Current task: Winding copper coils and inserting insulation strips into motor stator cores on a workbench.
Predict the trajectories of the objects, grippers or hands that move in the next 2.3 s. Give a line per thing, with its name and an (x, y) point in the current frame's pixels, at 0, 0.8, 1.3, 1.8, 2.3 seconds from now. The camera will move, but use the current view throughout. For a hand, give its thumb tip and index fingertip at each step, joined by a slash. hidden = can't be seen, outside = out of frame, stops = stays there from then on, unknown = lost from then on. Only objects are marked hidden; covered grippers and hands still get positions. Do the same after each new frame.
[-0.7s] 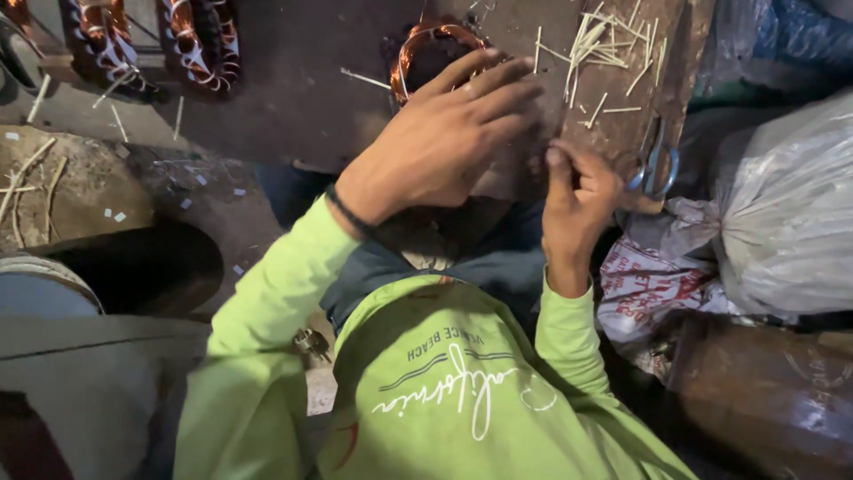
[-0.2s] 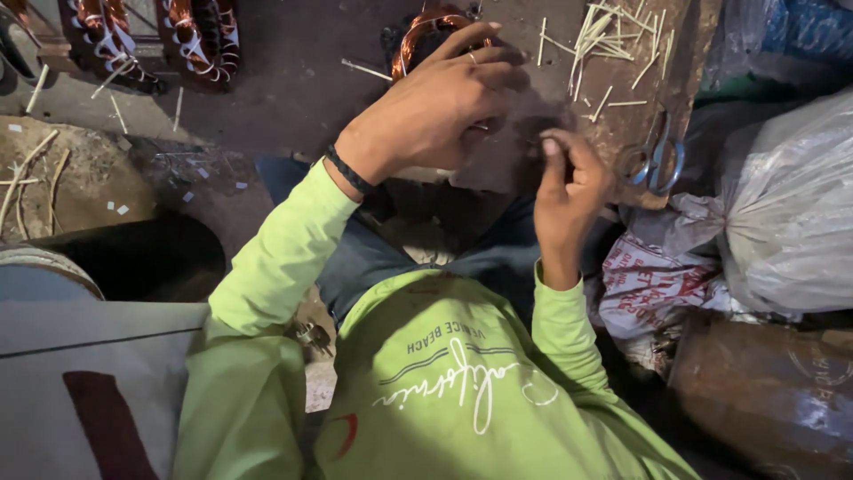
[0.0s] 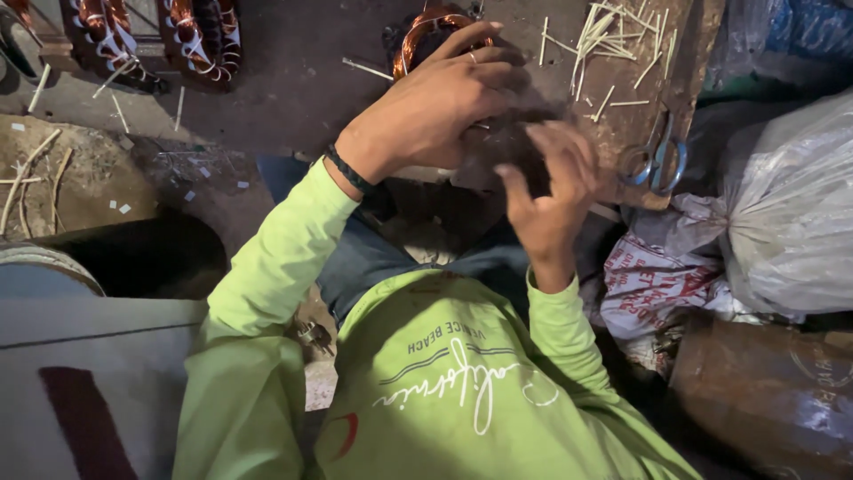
stator core with copper coils: (448, 64) (449, 70) (448, 64) (452, 82) (447, 77)
left hand: (476, 135)/(530, 105) (483, 149)/(495, 132) (467, 156)/(497, 130) (475, 156)/(497, 139) (462, 156)/(500, 137)
right hand: (515, 155)/(529, 131) (509, 157)/(517, 148) (514, 158)/(526, 162) (514, 157)/(521, 158) (515, 163)/(517, 161)

